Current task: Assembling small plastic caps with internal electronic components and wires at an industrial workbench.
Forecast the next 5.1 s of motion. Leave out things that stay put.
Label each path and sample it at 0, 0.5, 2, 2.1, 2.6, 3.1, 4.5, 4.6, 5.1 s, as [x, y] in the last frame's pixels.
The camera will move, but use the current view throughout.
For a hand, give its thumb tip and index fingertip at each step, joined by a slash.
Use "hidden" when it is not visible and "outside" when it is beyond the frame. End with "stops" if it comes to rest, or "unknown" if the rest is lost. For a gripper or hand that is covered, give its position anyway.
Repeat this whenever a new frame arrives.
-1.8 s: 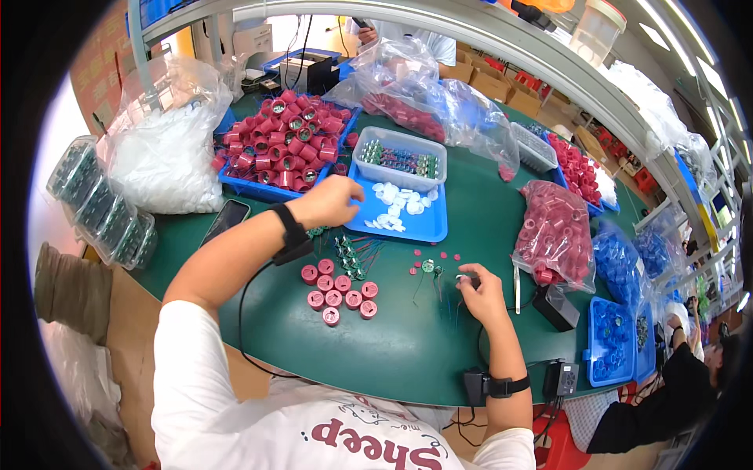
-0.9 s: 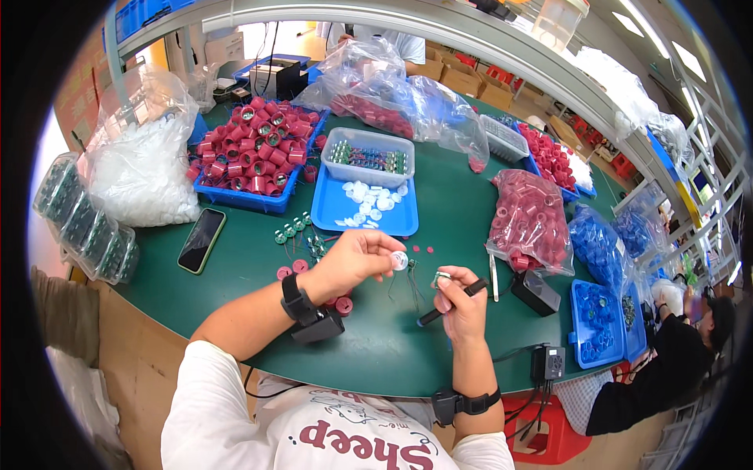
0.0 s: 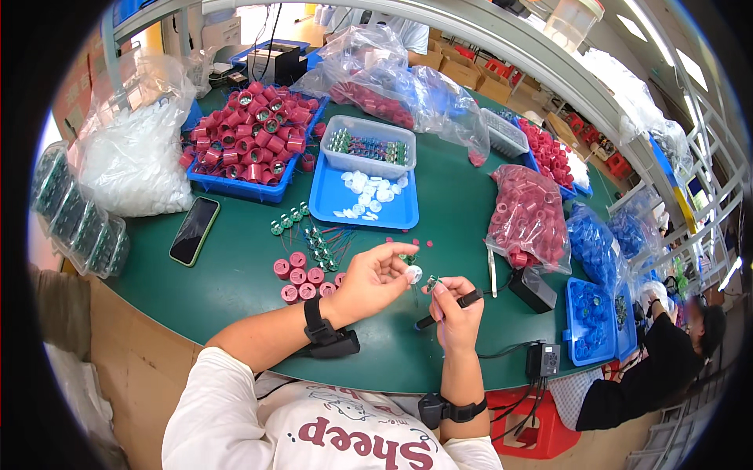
black pen-shaped tool: [453, 308] [452, 303] [437, 329] [440, 330] [457, 326] [444, 327] [458, 335] [458, 336] [465, 339]
round green circuit board with wires: [432, 282] [423, 282] [434, 310] [438, 311] [457, 299] [421, 301] hidden hidden hidden
white plastic disc: [413, 274] [415, 277] [435, 306] [440, 308] [457, 295] [418, 299] hidden hidden hidden
pink plastic cap: [281, 267] [281, 267] [281, 267] [281, 267] [283, 267] [399, 293] [455, 325] [454, 328] [448, 323]
left hand: [412, 277]/[418, 264] [412, 284]/[418, 271] [427, 317]/[436, 297] [430, 318]/[440, 298] [281, 275]/[287, 256] [389, 307]/[401, 278] [440, 331]/[454, 315] stops
right hand: [438, 286]/[438, 284] [428, 284]/[429, 288] [447, 309]/[440, 308] [450, 310]/[443, 309] [467, 310]/[464, 301] [432, 307]/[427, 304] [472, 313]/[457, 320] [471, 314]/[460, 322] [467, 317]/[458, 327]

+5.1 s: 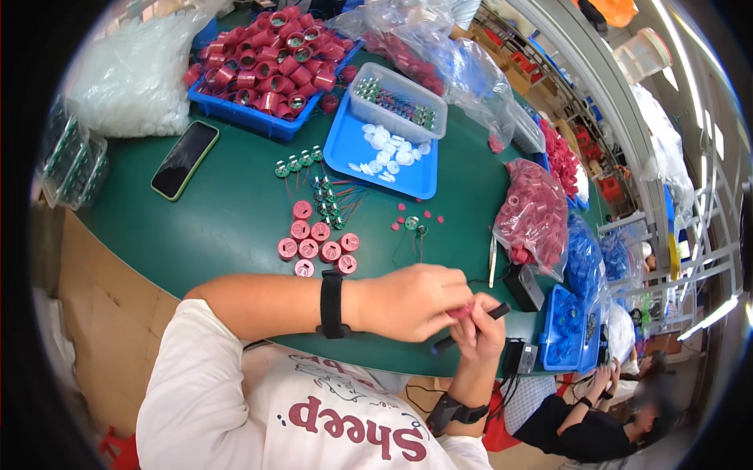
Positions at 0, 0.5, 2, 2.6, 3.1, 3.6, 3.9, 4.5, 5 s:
black pen-shaped tool: [472, 328] [459, 308] [517, 293] [478, 268] [427, 234] [422, 221] [461, 246] [457, 270] [468, 290]
pink plastic cap: [461, 310] [407, 293] [411, 270] [249, 0] hidden hidden hidden hidden hidden
round green circuit board with wires: [412, 222] [412, 222] [412, 222] [412, 222] [412, 222] [415, 219] [442, 224] [464, 243] [462, 265]
white plastic disc: hidden hidden hidden hidden hidden hidden hidden [428, 216] [434, 243]
left hand: [452, 320]/[469, 304] [401, 304]/[404, 288] [407, 263]/[402, 258] [254, 5]/[249, 6] [311, 34]/[309, 20] [364, 143]/[366, 133] [373, 142]/[365, 135] [423, 213]/[428, 212] [434, 246]/[447, 241]
right hand: [477, 306]/[466, 314] [502, 295]/[465, 315] [577, 302]/[530, 306] [484, 244]/[474, 260] [416, 233]/[425, 221] [421, 220]/[423, 214] [443, 227]/[445, 224] [461, 242]/[459, 240] [460, 265]/[457, 260]

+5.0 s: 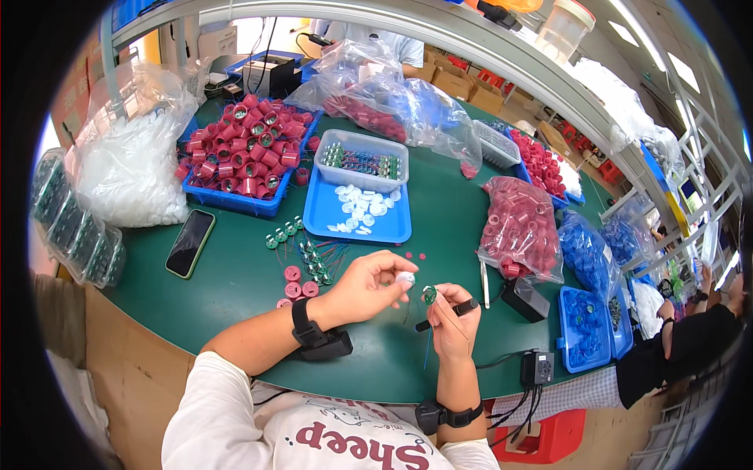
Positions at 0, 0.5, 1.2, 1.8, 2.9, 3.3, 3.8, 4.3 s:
black pen-shaped tool: [448, 315] [442, 314] [442, 326] [437, 337] [433, 334] [443, 335] [445, 340] [459, 319]
round green circuit board with wires: [429, 294] [416, 291] [425, 297] hidden [415, 314] [425, 316] hidden hidden
white plastic disc: [405, 280] [409, 286] [426, 293] [437, 318] [416, 308] hidden hidden hidden
pink plastic cap: [292, 274] [292, 274] [292, 274] [292, 274] [299, 251] [410, 307] [432, 319] [432, 325]
left hand: [405, 283]/[417, 275] [406, 292]/[413, 279] [416, 310]/[429, 293] [415, 329]/[434, 320] [309, 258]/[307, 252] [398, 313]/[418, 293] [425, 332]/[445, 309] [426, 330]/[433, 318]
right hand: [435, 294]/[431, 290] [422, 295]/[425, 300] [434, 298]/[441, 301] [446, 316]/[434, 314] [427, 318]/[425, 313] [424, 319]/[421, 317] [452, 318]/[441, 316] [451, 315]/[432, 320]

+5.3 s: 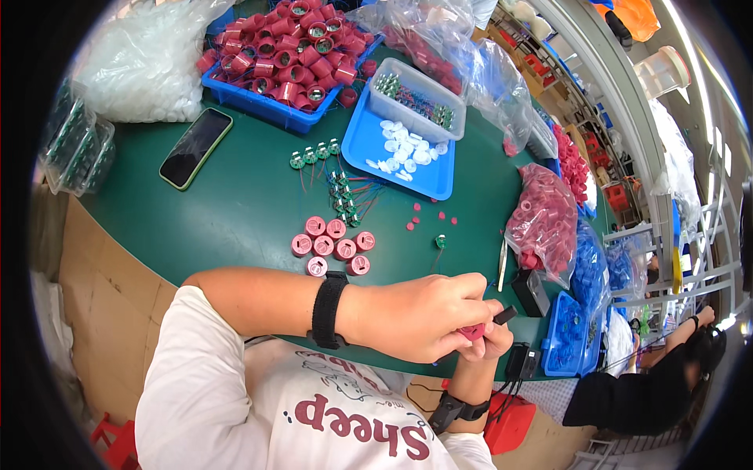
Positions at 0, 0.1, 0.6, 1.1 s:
black pen-shaped tool: [501, 317] [501, 319] [483, 321] [473, 320]
pink plastic cap: [472, 331] [471, 333] [439, 314] [419, 301]
left hand: [467, 339]/[481, 327] [467, 345]/[482, 332] [441, 312]/[461, 296] [413, 309]/[419, 293]
right hand: [492, 321]/[479, 326] [493, 325]/[481, 329] [459, 307]/[451, 311] [518, 315]/[477, 328]

